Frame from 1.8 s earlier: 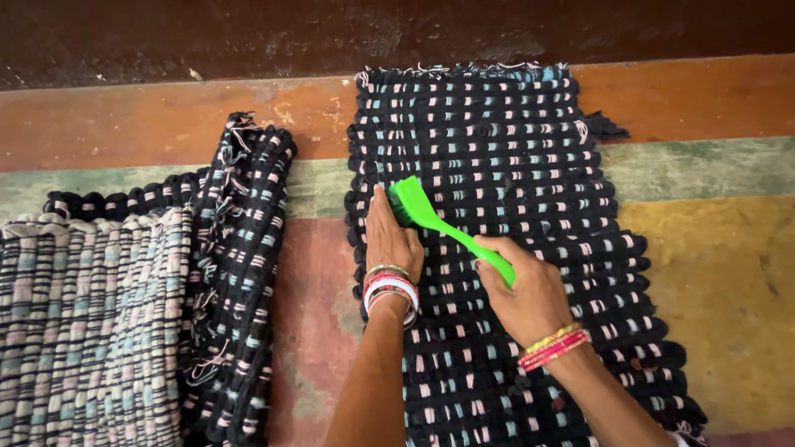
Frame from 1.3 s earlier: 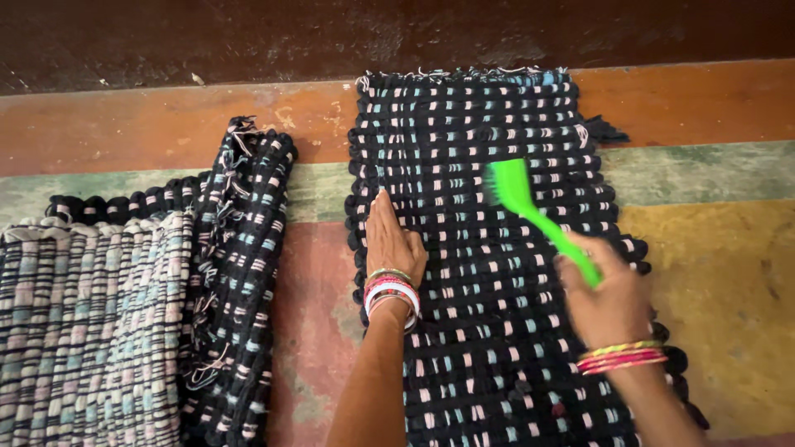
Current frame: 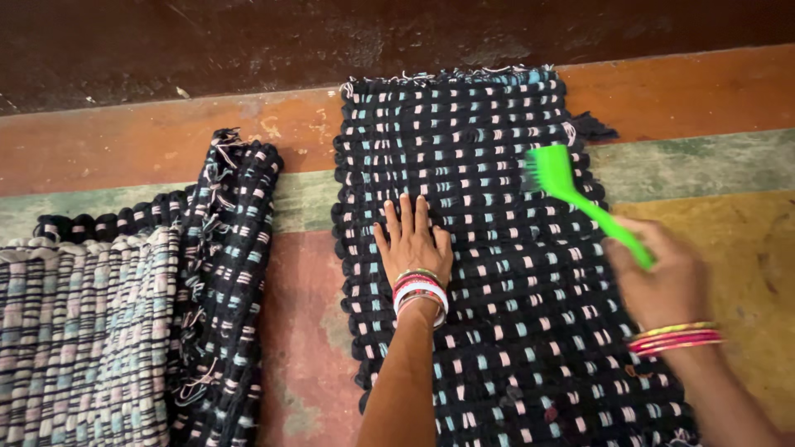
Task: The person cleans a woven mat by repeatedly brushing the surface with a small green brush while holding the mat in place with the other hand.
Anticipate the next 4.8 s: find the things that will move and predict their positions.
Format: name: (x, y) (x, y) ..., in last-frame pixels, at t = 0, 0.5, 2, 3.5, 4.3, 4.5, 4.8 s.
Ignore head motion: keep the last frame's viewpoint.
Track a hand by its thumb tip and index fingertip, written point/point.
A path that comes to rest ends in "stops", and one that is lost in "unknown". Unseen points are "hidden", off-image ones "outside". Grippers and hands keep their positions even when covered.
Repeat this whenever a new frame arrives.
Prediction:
small green scrub brush: (584, 205) (618, 215) (522, 218) (539, 219) (592, 224) (570, 217) (517, 240)
left hand: (435, 227)/(417, 196) (450, 232)/(423, 194) (393, 226)/(374, 201) (423, 232)/(409, 191) (441, 241)/(422, 202) (425, 235)/(390, 204) (436, 252)/(411, 212)
right hand: (609, 242)/(619, 217) (651, 258)/(657, 236) (559, 258)/(565, 233) (580, 262)/(582, 240) (627, 260)/(631, 237) (596, 261)/(605, 237) (554, 282)/(554, 258)

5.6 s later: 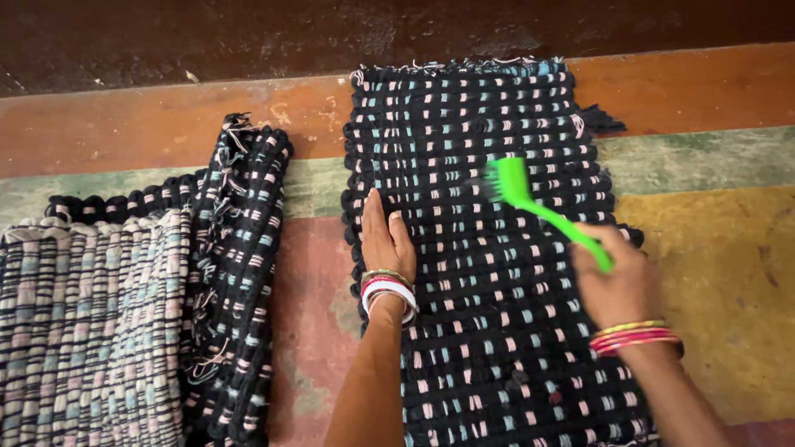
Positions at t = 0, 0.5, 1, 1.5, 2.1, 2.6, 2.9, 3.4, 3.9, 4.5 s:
small green scrub brush: (542, 212) (478, 230) (588, 205) (653, 196) (652, 209) (625, 217) (558, 220) (549, 213) (543, 209) (544, 200)
left hand: (392, 213)/(371, 191) (409, 213)/(377, 188) (455, 235)/(436, 186) (457, 220)/(453, 176) (466, 213)/(452, 176) (468, 225)/(460, 184) (428, 210)/(403, 176) (396, 209)/(383, 181) (394, 218)/(375, 181) (411, 215)/(380, 183)
right hand: (578, 252)/(580, 228) (521, 270)/(518, 243) (614, 245)/(624, 221) (680, 235)/(688, 214) (685, 252)/(692, 232) (657, 256)/(663, 233) (594, 263)/(605, 238) (579, 254)/(588, 231) (569, 243)/(569, 219) (578, 236)/(580, 213)

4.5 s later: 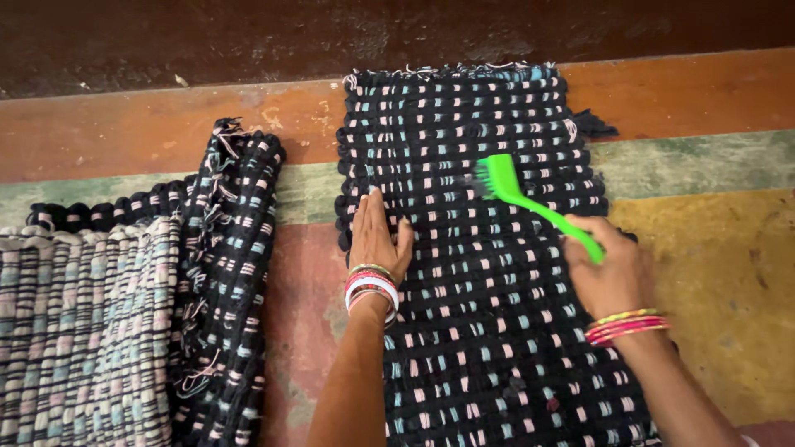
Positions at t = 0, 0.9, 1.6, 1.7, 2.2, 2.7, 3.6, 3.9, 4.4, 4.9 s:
small green scrub brush: (535, 206) (599, 210) (608, 202) (543, 221) (635, 213) (640, 224) (567, 227) (626, 219) (594, 228) (497, 232)
left hand: (403, 222)/(371, 190) (460, 221)/(434, 183) (459, 222)/(432, 186) (456, 221)/(433, 185) (461, 227)/(439, 188) (480, 249)/(433, 194) (472, 251)/(429, 200) (432, 230)/(389, 204) (412, 238)/(395, 210) (394, 242)/(373, 199)
right hand: (570, 241)/(572, 219) (625, 252)/(636, 227) (631, 241)/(644, 220) (588, 267)/(593, 242) (665, 252)/(674, 232) (676, 261)/(681, 242) (603, 268)/(606, 245) (650, 256)/(661, 232) (626, 261)/(629, 236) (530, 265)/(531, 242)

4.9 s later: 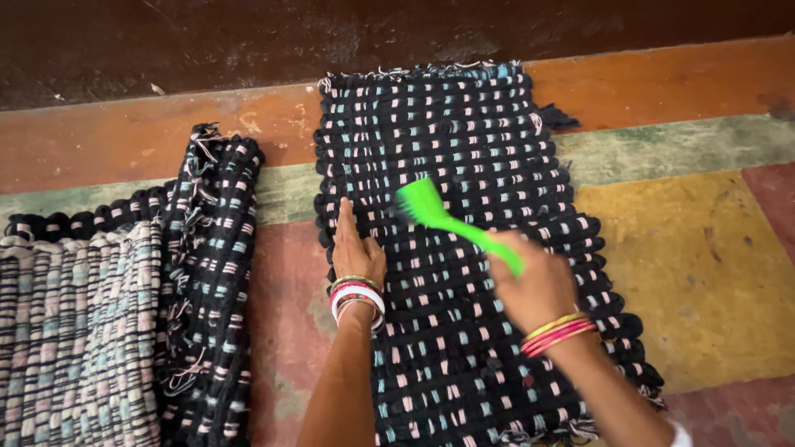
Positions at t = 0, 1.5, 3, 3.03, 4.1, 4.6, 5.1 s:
small green scrub brush: (458, 226) (590, 210) (490, 240) (495, 239) (489, 214) (546, 209) (526, 214)
left hand: (364, 241)/(341, 200) (423, 228)/(392, 196) (428, 232)/(414, 194) (424, 232)/(411, 195) (380, 225)/(362, 199) (390, 226)/(362, 197) (388, 224)/(367, 193)
right hand: (490, 256)/(491, 234) (618, 243)/(623, 223) (532, 277)/(534, 251) (538, 273)/(540, 248) (517, 247)/(522, 223) (572, 239)/(573, 217) (563, 250)/(564, 227)

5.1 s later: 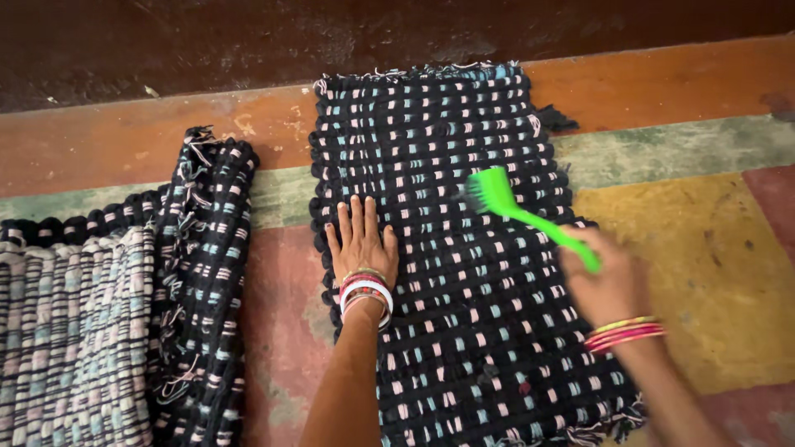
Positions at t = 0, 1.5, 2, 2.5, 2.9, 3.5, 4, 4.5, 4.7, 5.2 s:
small green scrub brush: (528, 217) (586, 210) (586, 211) (560, 218) (584, 211) (560, 209) (578, 208) (546, 202) (530, 202) (549, 209)
left hand: (388, 227)/(366, 196) (415, 226)/(392, 195) (415, 226)/(392, 195) (404, 229)/(395, 198) (404, 229)/(395, 196) (409, 235)/(398, 197) (391, 226)/(354, 197) (392, 228)/(358, 196) (388, 228)/(352, 200) (388, 231)/(366, 200)
right hand: (566, 254)/(566, 231) (607, 246)/(615, 223) (623, 245)/(627, 224) (598, 247)/(600, 225) (610, 245)/(614, 223) (588, 245)/(595, 223) (610, 241)/(617, 222) (581, 229)/(585, 211) (552, 234)/(560, 211) (583, 241)/(585, 221)

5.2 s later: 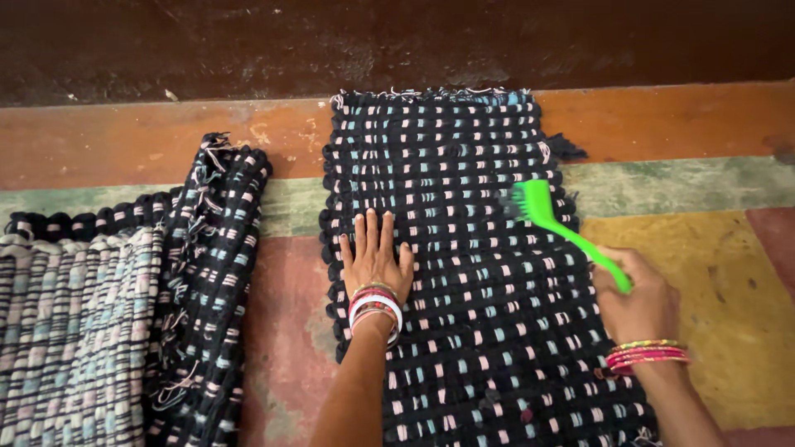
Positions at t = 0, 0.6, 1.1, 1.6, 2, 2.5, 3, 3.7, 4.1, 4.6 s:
small green scrub brush: (568, 233) (546, 228) (459, 230) (506, 221) (585, 227) (528, 232) (509, 252) (515, 257) (588, 233) (565, 244)
left hand: (405, 246)/(384, 213) (411, 248)/(383, 211) (397, 241)/(367, 207) (406, 243)/(393, 208) (424, 245)/(399, 213) (439, 243)/(417, 205) (439, 242)/(417, 203) (439, 241)/(417, 204) (433, 237)/(403, 199) (405, 242)/(370, 207)
right hand: (602, 268)/(604, 248) (567, 262)/(569, 242) (494, 265)/(493, 243) (531, 262)/(538, 239) (606, 261)/(612, 246) (557, 269)/(560, 251) (550, 289)/(560, 265) (553, 296)/(558, 272) (610, 276)/(622, 255) (581, 286)/(589, 262)

